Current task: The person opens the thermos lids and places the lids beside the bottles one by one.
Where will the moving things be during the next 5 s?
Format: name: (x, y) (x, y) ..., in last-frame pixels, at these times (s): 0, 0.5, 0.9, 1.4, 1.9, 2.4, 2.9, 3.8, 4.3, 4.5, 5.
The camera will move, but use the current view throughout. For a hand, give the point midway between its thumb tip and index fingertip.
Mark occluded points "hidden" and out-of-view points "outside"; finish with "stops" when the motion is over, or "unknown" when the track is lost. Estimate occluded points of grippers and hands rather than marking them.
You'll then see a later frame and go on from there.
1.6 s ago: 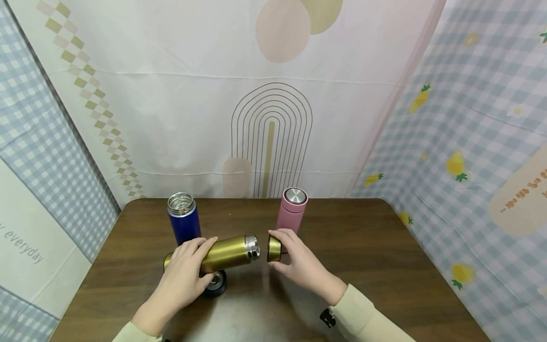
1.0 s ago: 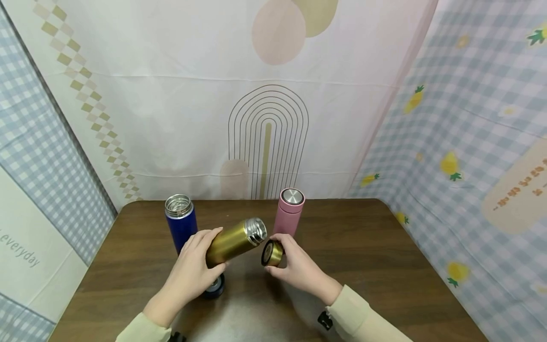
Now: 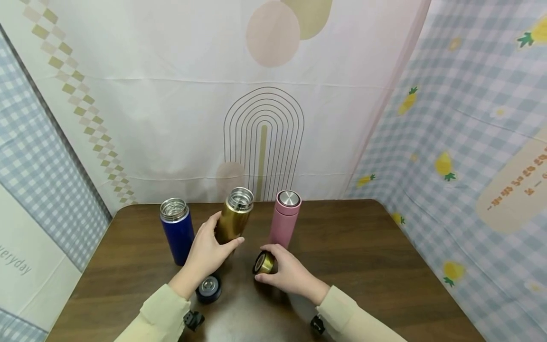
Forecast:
gold thermos lid: (264, 264) (256, 269) (250, 273) (244, 275) (244, 275) (245, 280) stops
pink thermos bottle: (283, 228) (283, 228) (283, 228) (283, 228) (283, 228) (283, 228) (283, 228) (283, 228) (282, 234) (280, 238) (277, 241)
pink thermos lid with steel top: (288, 201) (288, 201) (288, 201) (288, 201) (288, 201) (288, 201) (288, 201) (288, 201) (288, 208) (288, 213) (286, 214)
left hand: (235, 224) (233, 222) (232, 226) (232, 225) (231, 224) (224, 233) (235, 241) (275, 228) (279, 232) (279, 237) (275, 238)
right hand: (260, 262) (255, 267) (249, 271) (245, 278) (244, 278) (259, 265) (287, 248) (295, 207) (288, 211) (285, 216) (282, 218)

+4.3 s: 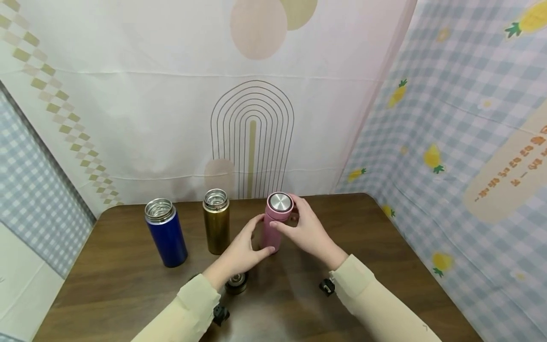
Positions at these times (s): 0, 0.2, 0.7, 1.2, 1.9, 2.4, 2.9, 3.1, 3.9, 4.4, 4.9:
pink thermos bottle: (273, 233) (271, 237) (269, 240) (255, 240) (234, 252) (224, 254) (222, 254) (222, 254) (220, 256) (221, 258) (220, 262)
pink thermos lid with steel top: (279, 205) (279, 211) (277, 212) (274, 214) (267, 227) (265, 238) (264, 239) (263, 240) (262, 241) (260, 242) (261, 247)
left hand: (271, 230) (270, 235) (266, 237) (261, 237) (242, 248) (233, 250) (231, 252) (231, 251) (228, 253) (228, 255) (226, 257)
right hand: (279, 209) (276, 214) (273, 216) (270, 218) (268, 229) (264, 232) (262, 234) (262, 235) (260, 239) (261, 235) (263, 244)

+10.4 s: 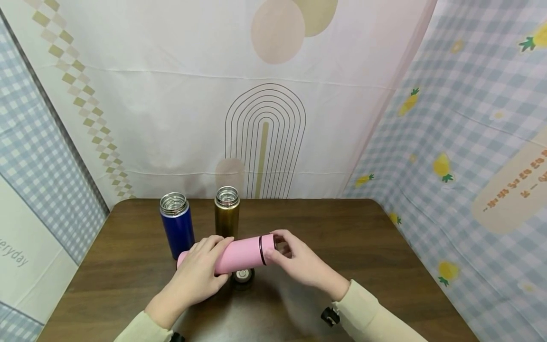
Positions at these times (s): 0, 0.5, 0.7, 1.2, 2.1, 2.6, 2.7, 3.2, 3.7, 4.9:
pink thermos bottle: (226, 257) (226, 257) (226, 257) (225, 257) (228, 258) (228, 258) (228, 258) (228, 260) (225, 257) (228, 239)
pink thermos lid with steel top: (269, 248) (269, 248) (269, 248) (269, 248) (272, 249) (272, 249) (272, 249) (272, 252) (274, 247) (296, 243)
left hand: (232, 254) (232, 255) (232, 255) (232, 255) (235, 256) (235, 255) (235, 255) (235, 257) (230, 255) (233, 242)
right hand: (270, 242) (268, 243) (272, 239) (269, 243) (271, 241) (269, 244) (270, 243) (271, 249) (273, 249) (294, 242)

